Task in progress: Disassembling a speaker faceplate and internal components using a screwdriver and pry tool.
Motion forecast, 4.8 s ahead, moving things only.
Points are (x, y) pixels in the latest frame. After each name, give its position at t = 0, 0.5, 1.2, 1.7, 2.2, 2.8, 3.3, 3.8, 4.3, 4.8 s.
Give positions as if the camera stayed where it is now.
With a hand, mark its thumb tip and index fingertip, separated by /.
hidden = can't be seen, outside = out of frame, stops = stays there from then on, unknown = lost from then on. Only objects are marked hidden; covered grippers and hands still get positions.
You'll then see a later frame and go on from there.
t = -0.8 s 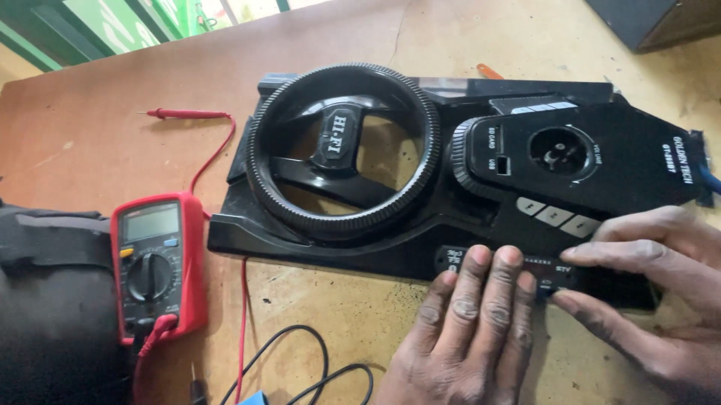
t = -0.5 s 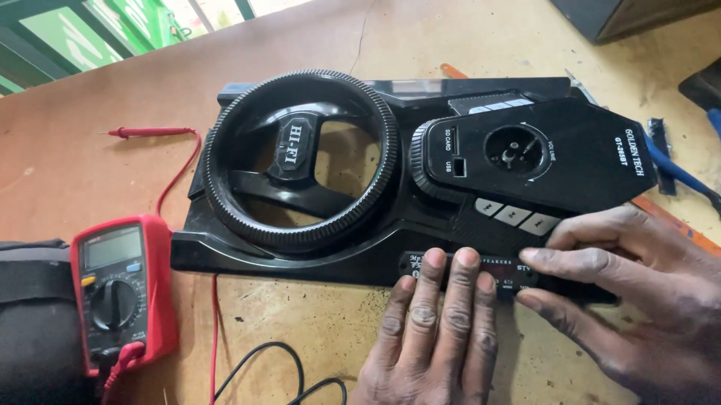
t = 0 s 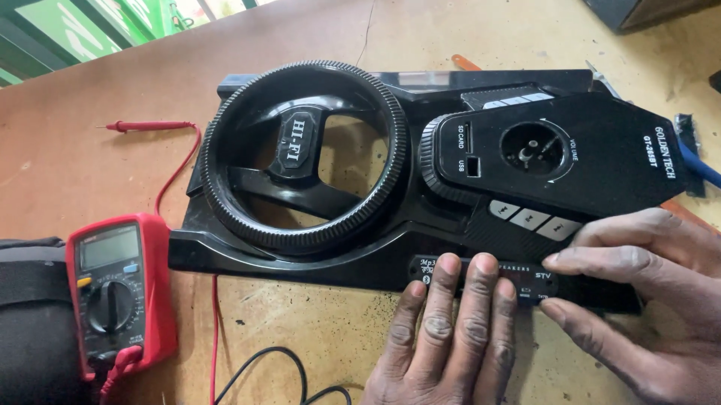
small black MP3 player module: (482, 278) (488, 277) (490, 273) (486, 276) (481, 278) (485, 276) (491, 283) (490, 277) (498, 280) (504, 274)
left hand: (503, 322)/(511, 281) (502, 317)/(507, 279) (511, 324)/(504, 283) (518, 319)/(502, 281) (497, 326)/(505, 281) (499, 289)/(505, 280) (497, 303)/(499, 286) (484, 312)/(494, 280) (487, 303)/(519, 255) (489, 289)/(519, 245)
right hand: (547, 304)/(549, 257) (559, 310)/(555, 258) (563, 306)/(559, 254) (558, 307)/(552, 253) (542, 305)/(550, 258) (544, 297)/(559, 258) (550, 302)/(559, 258) (561, 312)/(572, 243) (554, 307)/(556, 258) (619, 272)/(563, 248)

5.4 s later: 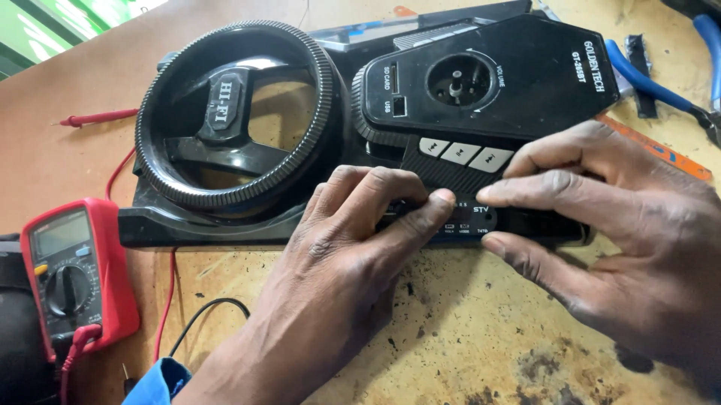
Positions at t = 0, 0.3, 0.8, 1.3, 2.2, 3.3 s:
small black MP3 player module: (428, 223) (429, 221) (433, 221) (430, 222) (445, 222) (436, 223)
left hand: (374, 274)/(448, 192) (380, 283)/(448, 194) (427, 241)/(442, 190) (428, 237)/(431, 201) (472, 247)/(466, 220) (464, 228)/(436, 226)
right hand: (482, 236)/(483, 189) (480, 230)/(482, 196) (483, 232)/(485, 192) (475, 244)/(488, 202) (517, 241)/(515, 193) (488, 245)/(501, 198)

